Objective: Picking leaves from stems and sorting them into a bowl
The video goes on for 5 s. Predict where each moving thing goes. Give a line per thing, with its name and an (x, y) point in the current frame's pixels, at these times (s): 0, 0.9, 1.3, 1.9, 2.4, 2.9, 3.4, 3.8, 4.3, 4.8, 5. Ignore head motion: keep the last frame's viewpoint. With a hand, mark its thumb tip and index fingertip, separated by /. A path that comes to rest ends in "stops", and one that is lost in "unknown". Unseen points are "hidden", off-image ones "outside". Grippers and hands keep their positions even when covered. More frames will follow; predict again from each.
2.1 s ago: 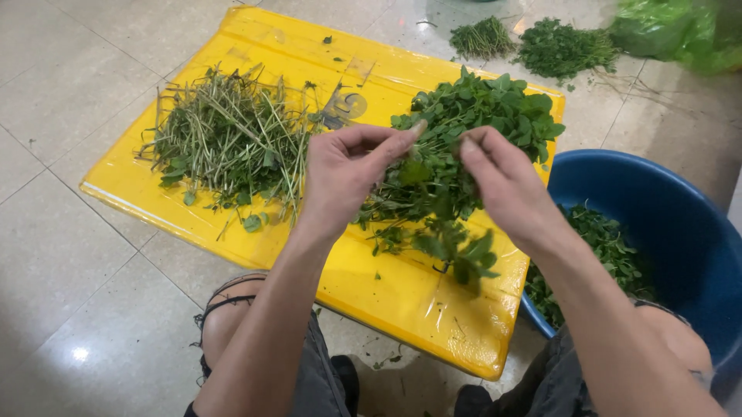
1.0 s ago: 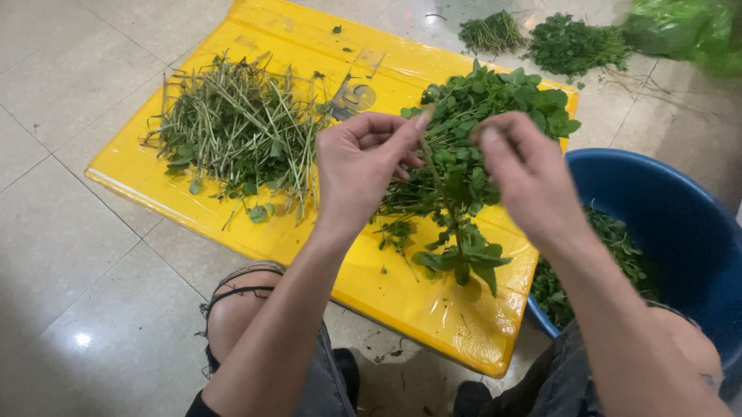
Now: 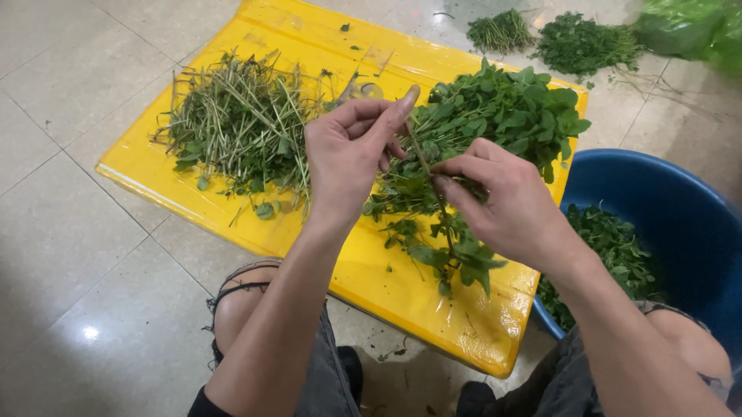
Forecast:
long thick-stemmed herb sprig: (438, 197) (438, 204) (441, 193) (418, 171) (441, 169) (434, 147) (440, 143) (421, 139) (428, 135) (434, 125) (413, 111)
left hand: (405, 106)/(403, 114) (441, 138)/(433, 132) (440, 129)/(425, 124) (407, 109)/(394, 123) (448, 151)/(441, 140) (447, 145)/(432, 130) (449, 139)/(438, 129) (422, 122)/(422, 121) (441, 140)/(424, 131) (444, 136)/(430, 127) (432, 124)/(421, 118)
right hand: (443, 186)/(435, 177) (453, 174)/(448, 161) (466, 166)/(451, 169) (432, 203)/(432, 191) (455, 180)/(448, 181) (475, 160)/(455, 161) (469, 168)/(448, 165) (443, 207)/(433, 199) (490, 151)/(469, 158) (452, 181)/(439, 184) (486, 159)/(465, 159)

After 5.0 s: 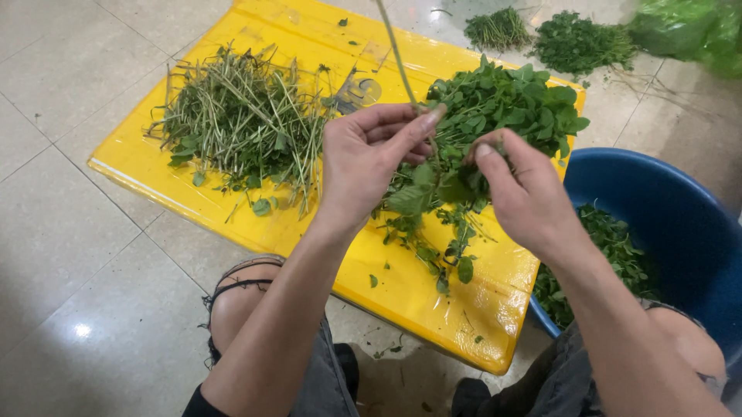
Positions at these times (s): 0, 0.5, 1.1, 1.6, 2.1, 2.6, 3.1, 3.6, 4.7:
long thick-stemmed herb sprig: (414, 107) (396, 104) (409, 98) (317, 71) hidden hidden hidden hidden hidden
left hand: (433, 120)/(421, 115) (409, 111)/(411, 112) (433, 123)/(432, 114) (339, 88)/(332, 74) (336, 134)/(324, 121) (386, 226)/(384, 223) (384, 212)/(380, 215) (427, 204)/(453, 179) (454, 158)/(443, 150)
right hand: (486, 156)/(465, 156) (449, 194)/(444, 179) (480, 171)/(464, 149) (609, 172)/(604, 171) (510, 239)/(507, 226) (439, 268)/(460, 234) (441, 240)/(456, 238) (555, 282)/(552, 285) (463, 179)/(449, 187)

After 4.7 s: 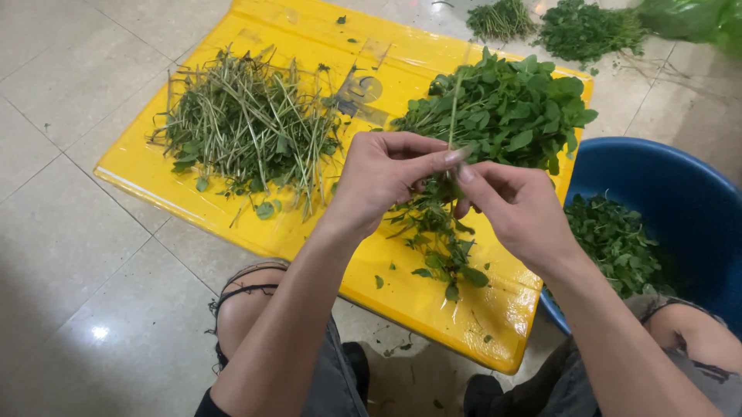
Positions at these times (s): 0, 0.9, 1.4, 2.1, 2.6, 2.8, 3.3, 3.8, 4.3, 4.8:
thin-stemmed herb sprig: (448, 162) (438, 133) (400, 114) hidden hidden hidden hidden hidden hidden hidden
leafy herb sprig: hidden hidden hidden hidden (451, 185) (486, 163) (456, 190) (443, 193) (431, 154) (432, 154)
left hand: (454, 159)/(444, 150) (446, 142)/(438, 136) (415, 148)/(407, 134) (413, 221)/(403, 220) (437, 179)/(421, 156) (397, 119)/(398, 114) (461, 158)/(456, 157) (432, 125)/(435, 127) (387, 104)/(400, 115) (392, 106)/(402, 118)
right hand: (464, 179)/(451, 188) (478, 170)/(455, 175) (500, 168)/(489, 165) (464, 260)/(457, 230) (464, 198)/(462, 187) (496, 161)/(493, 163) (468, 185)/(457, 181) (471, 187)/(454, 177) (466, 190)/(463, 180) (491, 170)/(487, 160)

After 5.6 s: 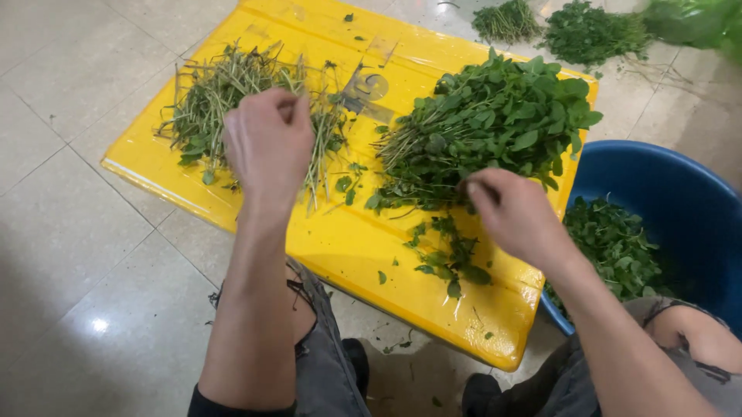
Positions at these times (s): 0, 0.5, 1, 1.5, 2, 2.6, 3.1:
left hand: (304, 102)/(299, 108) (346, 123)/(338, 121) (462, 164)/(459, 161) (467, 165)/(461, 168) (464, 162)/(459, 168) (349, 133)/(339, 144) (427, 177)/(421, 172)
right hand: (471, 194)/(467, 189) (455, 208)/(458, 201) (479, 187)/(474, 177) (485, 184)/(472, 183) (473, 185)/(463, 182) (473, 190)/(464, 186) (486, 187)/(486, 186)

